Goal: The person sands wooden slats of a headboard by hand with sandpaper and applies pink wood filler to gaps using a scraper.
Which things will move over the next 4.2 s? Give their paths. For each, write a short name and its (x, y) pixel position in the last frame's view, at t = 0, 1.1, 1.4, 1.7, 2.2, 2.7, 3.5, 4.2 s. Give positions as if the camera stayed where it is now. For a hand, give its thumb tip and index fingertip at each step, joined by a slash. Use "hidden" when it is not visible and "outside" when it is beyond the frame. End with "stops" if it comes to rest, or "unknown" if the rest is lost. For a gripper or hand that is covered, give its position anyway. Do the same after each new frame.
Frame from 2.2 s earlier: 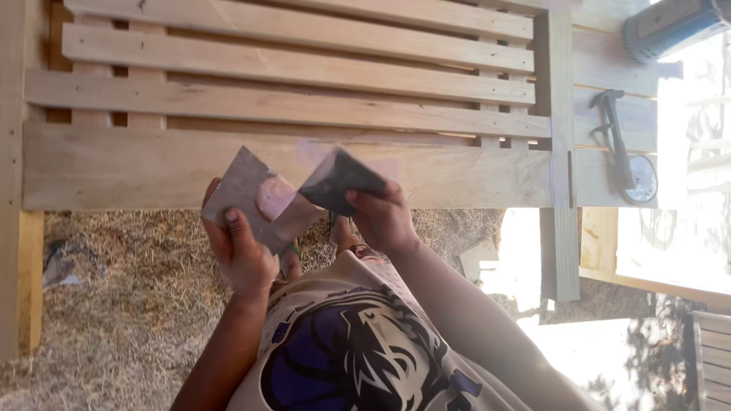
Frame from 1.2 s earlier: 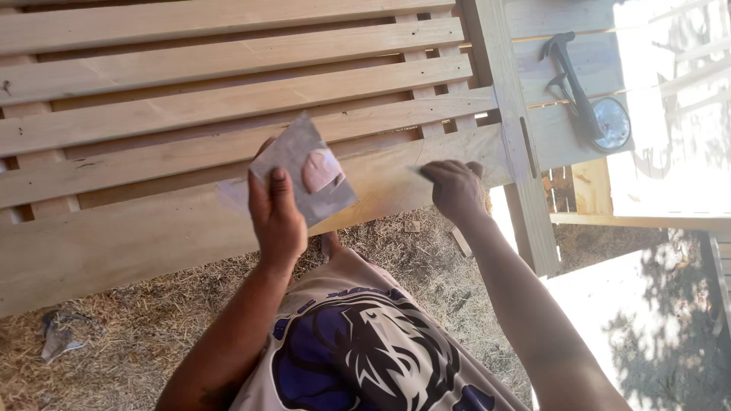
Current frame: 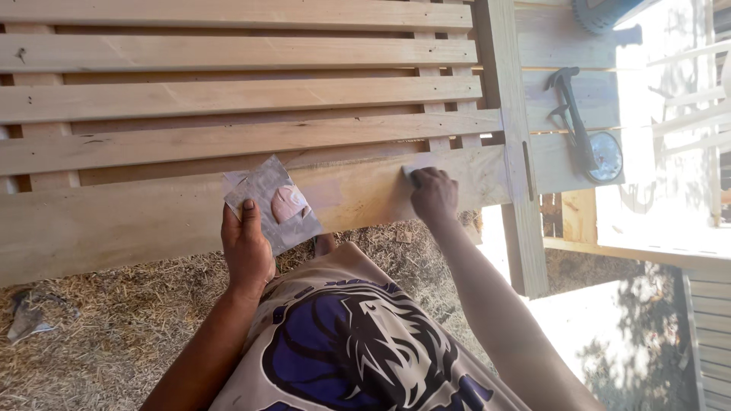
square metal plate with pink filler: (273, 205) (315, 199) (332, 207) (340, 204) (333, 211) (332, 213) (327, 209) (416, 179)
small flat metal scraper: (411, 172) (378, 225) (415, 228) (402, 231) (434, 146) (421, 166) (410, 142) (472, 181)
left hand: (248, 202)/(252, 187) (287, 208)/(286, 185) (312, 200)/(319, 190) (324, 198)/(327, 178) (313, 215)/(308, 197) (314, 219)/(306, 201) (308, 210)/(299, 191) (404, 190)/(391, 168)
right hand: (417, 177)/(412, 178) (384, 245)/(375, 224) (415, 242)/(409, 239) (402, 239)/(387, 241) (433, 155)/(425, 152) (429, 162)/(417, 169) (419, 161)/(416, 150) (482, 193)/(475, 184)

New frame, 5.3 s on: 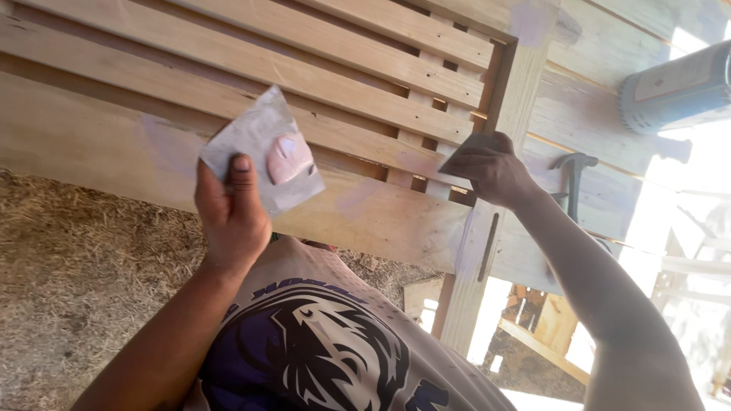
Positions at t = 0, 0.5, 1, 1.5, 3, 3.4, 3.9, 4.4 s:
square metal plate with pink filler: (263, 153) (236, 147) (234, 166) (292, 151) (281, 142) (279, 133) (290, 122) (307, 93)
small flat metal scraper: (463, 158) (436, 139) (479, 172) (353, 201) (422, 135) (490, 141) (453, 132) (378, 140)
left hand: (243, 162)/(244, 142) (208, 153)/(212, 136) (200, 168)/(201, 142) (264, 153)/(271, 134) (259, 136)/(267, 126) (254, 130)/(260, 114) (263, 120)/(268, 104) (278, 87)/(292, 73)
right hand: (470, 180)/(448, 176) (443, 154)/(410, 161) (492, 196)/(463, 195) (354, 220)/(348, 186) (437, 141)/(420, 138) (489, 149)/(475, 137) (460, 144)/(444, 129) (392, 161)/(373, 132)

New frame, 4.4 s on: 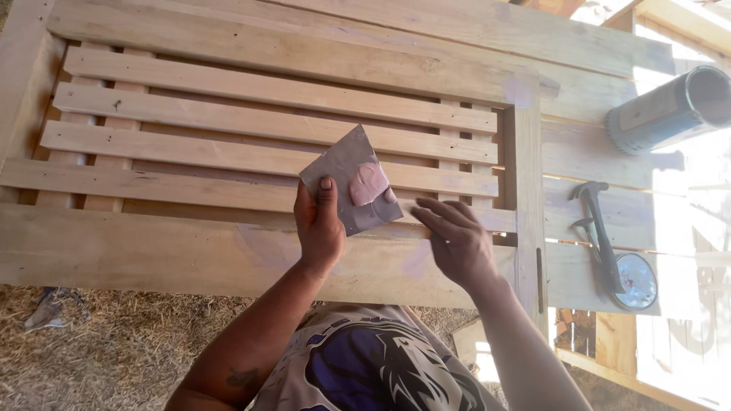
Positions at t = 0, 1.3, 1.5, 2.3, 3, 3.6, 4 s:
square metal plate with pink filler: (351, 183) (295, 207) (305, 204) (332, 200) (296, 224) (287, 212) (274, 216)
small flat metal scraper: (418, 210) (416, 153) (383, 153) (429, 214) (464, 157) (466, 150) (498, 133)
left hand: (328, 183)/(334, 168) (271, 205)/(277, 196) (279, 204)/(289, 195) (307, 204)/(312, 187) (271, 224)/(281, 214) (264, 213)/(271, 201) (250, 214)/(258, 205)
right hand: (432, 225)/(413, 205) (418, 146)/(423, 154) (397, 153)/(401, 157) (444, 218)/(418, 218) (470, 170)/(460, 156) (480, 155)/(467, 151) (507, 142)/(490, 136)

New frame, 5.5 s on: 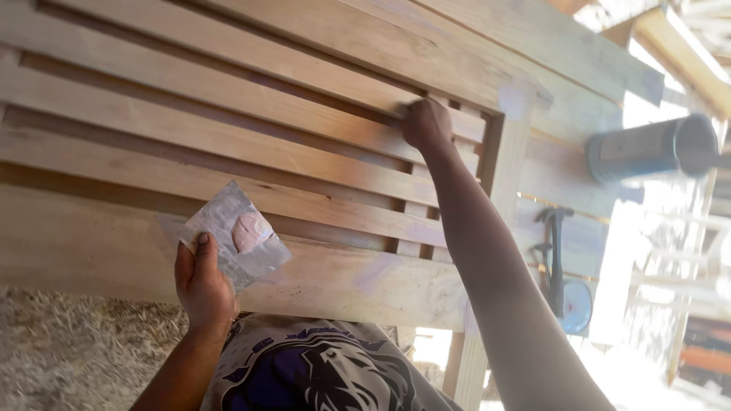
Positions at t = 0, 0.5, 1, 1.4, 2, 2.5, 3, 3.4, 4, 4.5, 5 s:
square metal plate with pink filler: (233, 236) (239, 263) (291, 258) (211, 302) (129, 311) outside outside outside outside outside outside
small flat metal scraper: (402, 112) (486, 128) (433, 198) (315, 308) (331, 223) (334, 190) (306, 178) (382, 212) outside outside (141, 196)
left hand: (202, 237)/(211, 227) (205, 261)/(207, 241) (269, 280)/(266, 257) (165, 321)/(167, 280) (85, 331)/(100, 302) outside outside outside outside outside outside
right hand: (408, 116)/(406, 113) (494, 119)/(495, 113) (454, 201)/(449, 176) (346, 316)/(315, 312) (347, 224)/(320, 221) (352, 209)/(326, 215) (325, 189)/(304, 206) (403, 230)/(376, 233) outside outside (157, 200)/(136, 187)

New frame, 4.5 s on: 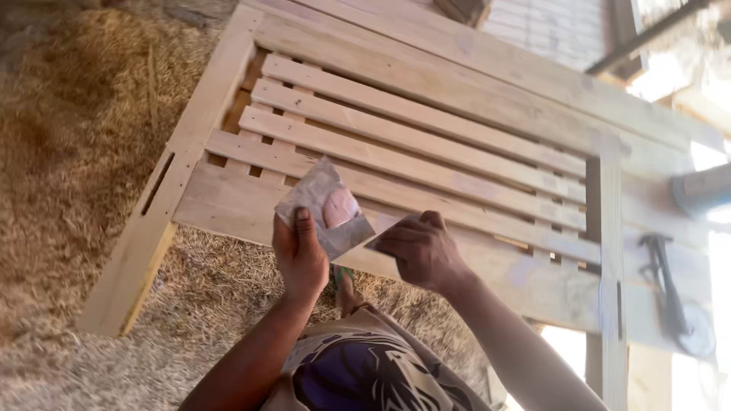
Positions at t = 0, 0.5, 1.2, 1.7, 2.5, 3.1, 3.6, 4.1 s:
square metal plate with pink filler: (326, 209) (280, 279) (283, 272) (274, 274) (274, 276) (265, 253) (255, 219) (330, 261)
small flat metal scraper: (392, 236) (396, 162) (430, 173) (422, 168) (397, 154) (460, 174) (335, 229) hidden
left hand: (304, 210)/(308, 200) (264, 290)/(263, 284) (265, 280)/(267, 274) (258, 284)/(259, 278) (254, 283)/(253, 275) (253, 266)/(245, 257) (231, 232)/(230, 211) (299, 251)/(311, 228)
right hand: (403, 235)/(377, 239) (410, 162)/(391, 157) (439, 179)/(422, 177) (431, 175)/(413, 167) (409, 154)/(397, 161) (476, 167)/(461, 178) (350, 239)/(328, 223) (361, 235)/(333, 173)

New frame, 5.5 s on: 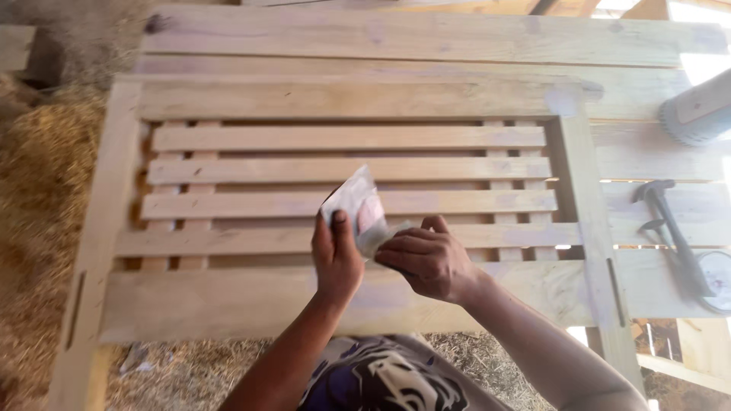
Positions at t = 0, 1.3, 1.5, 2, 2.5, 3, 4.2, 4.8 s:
square metal plate with pink filler: (355, 211) (279, 236) (274, 242) (277, 244) (282, 237) (284, 229) (269, 231) (282, 231)
small flat metal scraper: (394, 237) (463, 69) (483, 78) (481, 67) (514, 70) (535, 75) (552, 91) (466, 76)
left hand: (341, 215)/(350, 206) (256, 234)/(249, 229) (251, 236)/(245, 233) (254, 242)/(244, 236) (260, 229)/(255, 226) (262, 232)/(260, 228) (247, 232)/(236, 226) (261, 230)/(251, 227)
right hand: (390, 262)/(383, 260) (470, 67)/(459, 72) (495, 85)/(479, 84) (497, 66)/(478, 69) (526, 80)/(503, 88) (548, 78)/(532, 76) (575, 87)/(559, 84) (466, 69)/(473, 70)

